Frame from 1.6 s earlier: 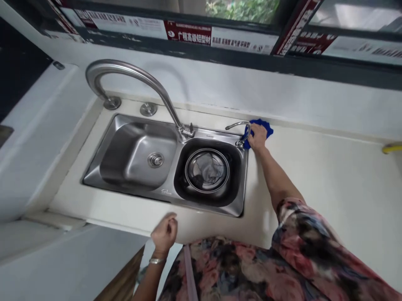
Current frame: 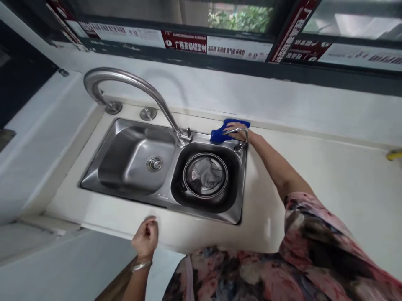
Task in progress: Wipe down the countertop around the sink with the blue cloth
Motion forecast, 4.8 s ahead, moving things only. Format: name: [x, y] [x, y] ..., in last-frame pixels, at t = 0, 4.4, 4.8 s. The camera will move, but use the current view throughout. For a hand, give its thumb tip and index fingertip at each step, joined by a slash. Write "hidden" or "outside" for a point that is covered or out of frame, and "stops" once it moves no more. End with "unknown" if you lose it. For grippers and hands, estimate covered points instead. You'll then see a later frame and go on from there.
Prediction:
blue cloth: hidden [194, 216] [205, 227]
left hand: [151, 223]/[153, 219] [149, 290]/[154, 284] [119, 243]/[123, 237]

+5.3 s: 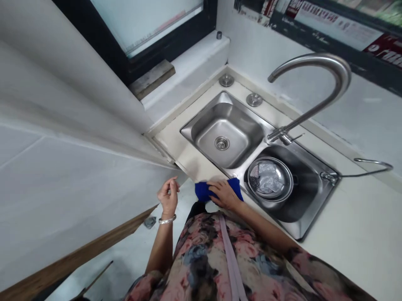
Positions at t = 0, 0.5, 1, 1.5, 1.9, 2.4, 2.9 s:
blue cloth: [217, 190] [216, 155] [238, 158] [227, 170] [217, 159] [216, 144] [228, 123]
left hand: [173, 181]/[177, 179] [181, 172]/[186, 172] [186, 165]/[191, 167] [217, 162]/[228, 163] [210, 158]/[212, 149] [207, 140]/[210, 137] [216, 118]/[225, 116]
right hand: [210, 196]/[206, 191] [215, 151]/[216, 146] [249, 151]/[246, 155] [222, 178]/[222, 169] [291, 146]/[288, 141] [293, 132]/[291, 133] [293, 133]/[289, 136]

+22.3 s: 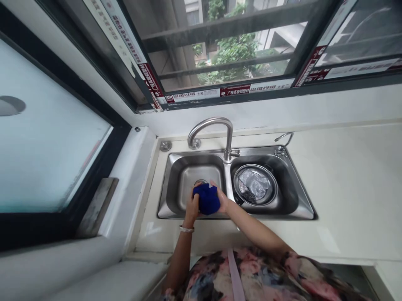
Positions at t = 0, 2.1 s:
blue cloth: [207, 198] [205, 210]
right hand: [208, 181]/[197, 194] [208, 214]/[202, 211]

